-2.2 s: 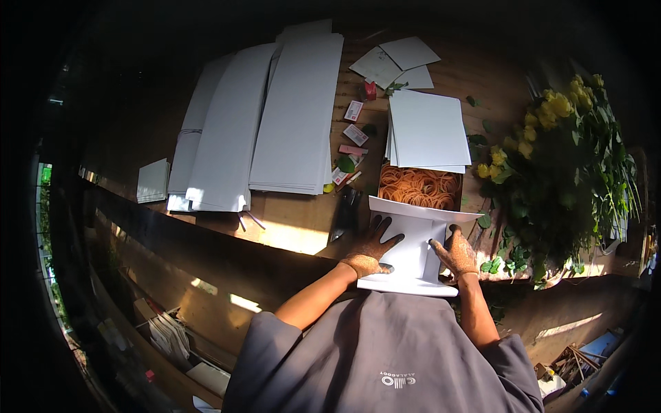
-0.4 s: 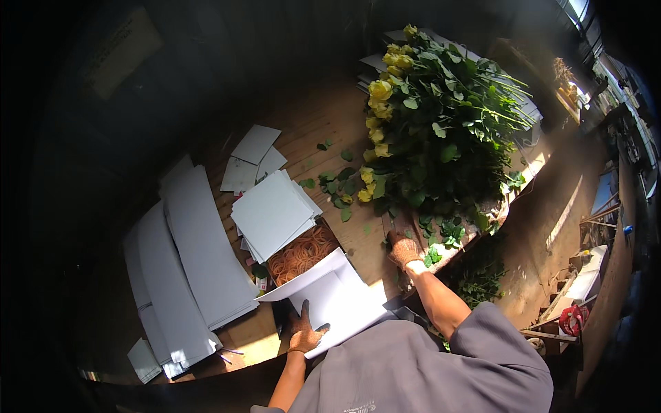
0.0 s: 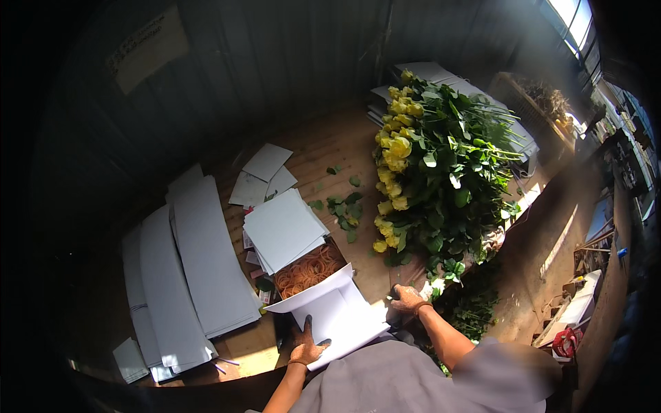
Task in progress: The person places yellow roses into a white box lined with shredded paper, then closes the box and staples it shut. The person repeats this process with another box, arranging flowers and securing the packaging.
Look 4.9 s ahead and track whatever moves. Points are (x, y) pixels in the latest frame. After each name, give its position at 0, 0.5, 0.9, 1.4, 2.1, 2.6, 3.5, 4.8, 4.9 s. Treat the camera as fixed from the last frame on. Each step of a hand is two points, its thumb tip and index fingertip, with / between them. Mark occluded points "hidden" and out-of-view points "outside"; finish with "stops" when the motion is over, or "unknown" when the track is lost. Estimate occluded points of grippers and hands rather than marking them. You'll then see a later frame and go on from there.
yellow rose: (400, 148) (400, 148) (402, 200) (441, 79) (475, 201) (436, 307) (413, 255) (335, 328) (328, 344)
right hand: (391, 301)/(395, 292) (422, 190)/(419, 170) (424, 186)/(416, 175) (455, 90)/(450, 75) (486, 206)/(482, 188) (455, 304)/(451, 299) (431, 247)/(418, 236) (357, 324)/(352, 318) (348, 334)/(343, 329)

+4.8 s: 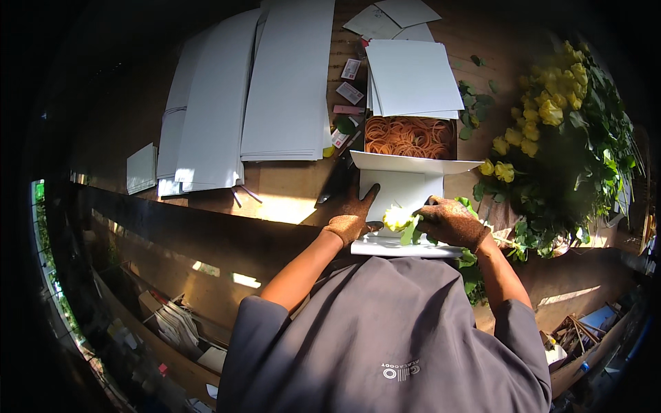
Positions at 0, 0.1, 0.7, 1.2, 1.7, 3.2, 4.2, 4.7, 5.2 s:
yellow rose: (397, 218) (375, 231) (378, 232) (386, 235) stops
yellow rose: (504, 171) (504, 171) (504, 171) (524, 193) (601, 243) (382, 220) stops
yellow rose: hidden hidden hidden (517, 174) (517, 174) (505, 172) (388, 206) (395, 203) (384, 200)
yellow rose: (486, 167) (486, 167) (486, 167) (486, 167) (486, 167) (486, 167) (486, 167) (480, 174) (449, 204)
left hand: (371, 226)/(378, 187) (363, 221)/(377, 188) (375, 234)/(365, 205) (373, 233)/(364, 206) (377, 235)/(368, 208) (382, 220)/(377, 205) (384, 220)/(385, 189) (382, 210)/(383, 193) (385, 203)/(380, 183)
right hand: (423, 228)/(420, 218) (404, 232)/(401, 223) (421, 230)/(416, 215) (535, 198)/(532, 185) (594, 248)/(614, 228) (508, 178)/(507, 162) (404, 215)/(394, 203) (492, 191)/(490, 180) (470, 219)/(468, 201)

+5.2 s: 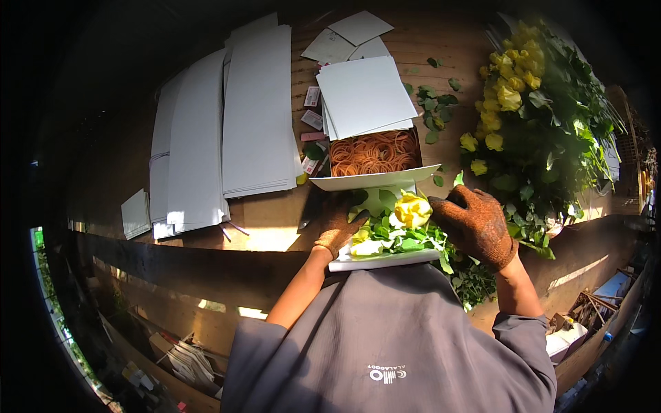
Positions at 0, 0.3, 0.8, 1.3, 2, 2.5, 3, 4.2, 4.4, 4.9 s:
yellow rose: (355, 217) hidden hidden hidden hidden hidden hidden (331, 248) stops
yellow rose: (412, 211) (353, 206) (353, 215) (354, 215) (355, 214) (352, 213) (349, 213) (328, 233) stops
yellow rose: (478, 166) (478, 166) (478, 166) (512, 169) (402, 227) (354, 193) (354, 194) (325, 220) stops
long white cardboard sheet: (258, 108) (258, 108) (258, 108) (258, 108) (258, 108) (258, 108) (258, 108) (253, 123) (264, 158) (280, 260)
left hand: (363, 219)/(356, 200) (366, 218)/(344, 193) (357, 221)/(351, 202) (357, 221)/(348, 201) (362, 222)/(354, 200) (368, 222)/(359, 203) (366, 220)/(354, 190) (265, 209)/(263, 193) (284, 257)/(279, 242) (236, 206)/(245, 202)
right hand: (438, 221)/(432, 204) (376, 207)/(367, 198) (434, 200)/(436, 195) (520, 182)/(520, 164) (435, 233)/(417, 207) (381, 197)/(368, 183) (380, 200)/(369, 188) (352, 248)/(350, 224) (313, 210)/(315, 206) (371, 399)/(340, 387)

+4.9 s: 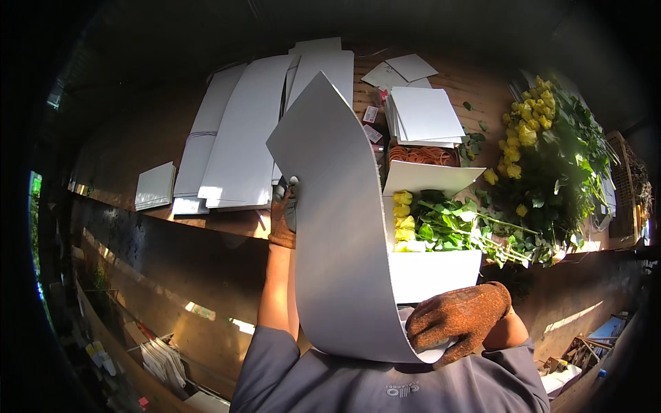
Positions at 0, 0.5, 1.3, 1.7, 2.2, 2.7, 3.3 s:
long white cardboard sheet: (341, 237) (435, 267) (416, 268) (420, 232) (409, 239) (416, 236) (419, 235)
yellow rose: hidden hidden hidden hidden (533, 110) (574, 151) (564, 151)
left hand: (296, 186)/(306, 184) (392, 234)/(379, 240) (395, 248)/(413, 223) (391, 247)/(410, 224) (391, 259)/(401, 229) (396, 257)/(409, 226) (399, 256)/(411, 225)
right hand: (442, 363)/(412, 352) (447, 233)/(443, 200) (418, 270)/(415, 253) (416, 263)/(412, 250) (548, 138)/(550, 124) (573, 171)/(579, 152) (566, 168)/(569, 155)

